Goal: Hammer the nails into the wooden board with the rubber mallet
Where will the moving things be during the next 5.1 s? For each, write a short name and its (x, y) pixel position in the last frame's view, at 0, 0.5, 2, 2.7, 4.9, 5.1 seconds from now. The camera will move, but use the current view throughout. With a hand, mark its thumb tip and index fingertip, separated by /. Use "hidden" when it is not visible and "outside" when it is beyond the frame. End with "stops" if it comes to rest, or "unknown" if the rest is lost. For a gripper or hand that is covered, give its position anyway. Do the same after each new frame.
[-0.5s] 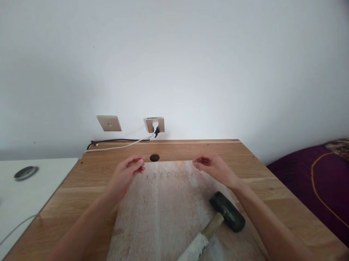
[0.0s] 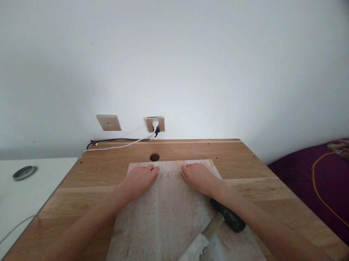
pale wooden board: (177, 210) (177, 210) (177, 210) (177, 210) (189, 215) (187, 208)
left hand: (158, 174)/(154, 177) (160, 171)/(156, 177) (158, 171)/(165, 175) (181, 199)/(183, 207) (140, 215)/(150, 213) (171, 200)/(171, 194)
right hand: (181, 175)/(187, 179) (175, 171)/(184, 178) (156, 184)/(156, 188) (218, 188)/(209, 186) unknown

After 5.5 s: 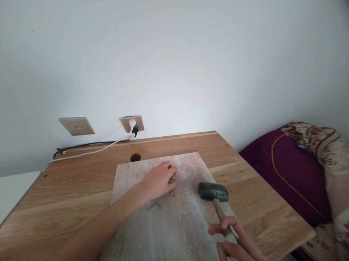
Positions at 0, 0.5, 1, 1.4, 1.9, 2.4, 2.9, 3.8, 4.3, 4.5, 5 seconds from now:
black rubber mallet with white grip: (206, 209) (218, 203) (220, 202) (219, 192) (215, 185) (213, 183) (217, 192) (210, 187) (200, 183) (208, 187) (211, 197)
small metal nail: hidden hidden (175, 170) (188, 163) (188, 162) (189, 164) hidden hidden hidden hidden hidden
left hand: (172, 180)/(174, 179) (165, 181)/(172, 179) (173, 175)/(178, 175) (186, 166)/(192, 166) (188, 166)/(193, 159) (170, 183)/(172, 183) (174, 170)/(178, 173) (179, 167)/(186, 162) (177, 172)/(178, 167) (180, 182)/(184, 180) (173, 166)/(177, 167)

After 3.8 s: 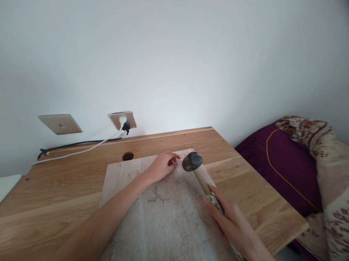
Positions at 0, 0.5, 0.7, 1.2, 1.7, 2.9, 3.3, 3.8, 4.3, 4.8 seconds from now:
black rubber mallet with white grip: (204, 185) (195, 181) (203, 185) (205, 194) (196, 188) (198, 195) (195, 194) (178, 183) (192, 199) (187, 197)
left hand: (173, 165)/(180, 159) (171, 170)/(173, 165) (175, 181)/(178, 179) (167, 164)/(171, 165) (167, 167)/(171, 164) (158, 166)/(161, 170) (160, 168)/(162, 170) (153, 172)/(158, 165) (157, 191)/(158, 194) (150, 170)/(153, 171)
right hand: (204, 197)/(201, 187) (195, 192)/(192, 182) (202, 197)/(199, 187) (208, 208)/(204, 198) (197, 201)/(195, 190) (203, 210)/(199, 197) (198, 208)/(194, 194) (178, 195)/(175, 185) (197, 216)/(193, 199) (192, 212)/(188, 197)

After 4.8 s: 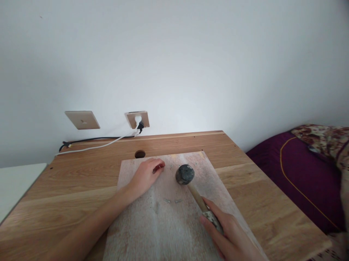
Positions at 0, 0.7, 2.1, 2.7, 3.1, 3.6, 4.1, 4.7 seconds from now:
black rubber mallet with white grip: (198, 199) (182, 184) (201, 202) (196, 200) (191, 196) (179, 182) (176, 185) (195, 197)
small metal nail: hidden hidden (167, 201) (167, 201) (167, 201) (167, 201) (167, 201) (158, 185)
left hand: (161, 168)/(164, 170) (157, 175)/(161, 171) (156, 166)/(159, 164) (155, 169)/(157, 166) (156, 170)/(160, 165) (155, 171)/(160, 164) (153, 171)/(159, 162) (173, 205)/(172, 207)
right hand: (203, 214)/(198, 199) (183, 194)/(179, 185) (205, 218)/(200, 203) (200, 214)/(196, 201) (193, 212)/(189, 199) (179, 196)/(177, 186) (176, 197)/(174, 185) (199, 212)/(196, 199)

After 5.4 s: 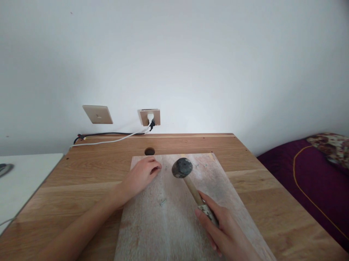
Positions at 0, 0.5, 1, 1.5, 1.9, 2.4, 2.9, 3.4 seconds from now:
black rubber mallet with white grip: (194, 192) (178, 184) (187, 190) (192, 193) (183, 192) (169, 185) (200, 193) (212, 201)
small metal nail: (162, 201) (162, 201) (156, 183) (150, 169) (153, 167) (150, 170) (153, 171) (153, 171)
left hand: (158, 169)/(162, 173) (156, 168)/(160, 159) (160, 202)/(163, 203) (149, 169)/(150, 173) (151, 169)/(155, 171) (148, 170)/(153, 161) (134, 147)/(145, 162) (138, 176)/(139, 152)
right hand: (196, 207)/(190, 196) (179, 197)/(175, 187) (187, 205)/(183, 193) (193, 208)/(188, 195) (186, 206)/(182, 193) (169, 198)/(166, 189) (202, 208)/(205, 187) (208, 231)/(197, 214)

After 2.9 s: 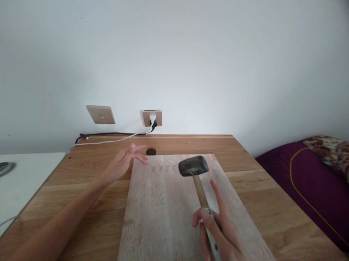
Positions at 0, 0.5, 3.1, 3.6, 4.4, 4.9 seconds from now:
black rubber mallet with white grip: (201, 192) (213, 200) (213, 208) (230, 215) stops
small metal nail: hidden hidden (205, 169) (205, 169) (205, 169) (204, 162)
left hand: (137, 147)/(147, 162) (141, 175)/(142, 152) unknown
right hand: (203, 206)/(206, 186) (209, 229)/(198, 213) (221, 242)/(203, 227) (226, 255)/(212, 231) (208, 165)/(206, 171) (204, 161)/(203, 164)

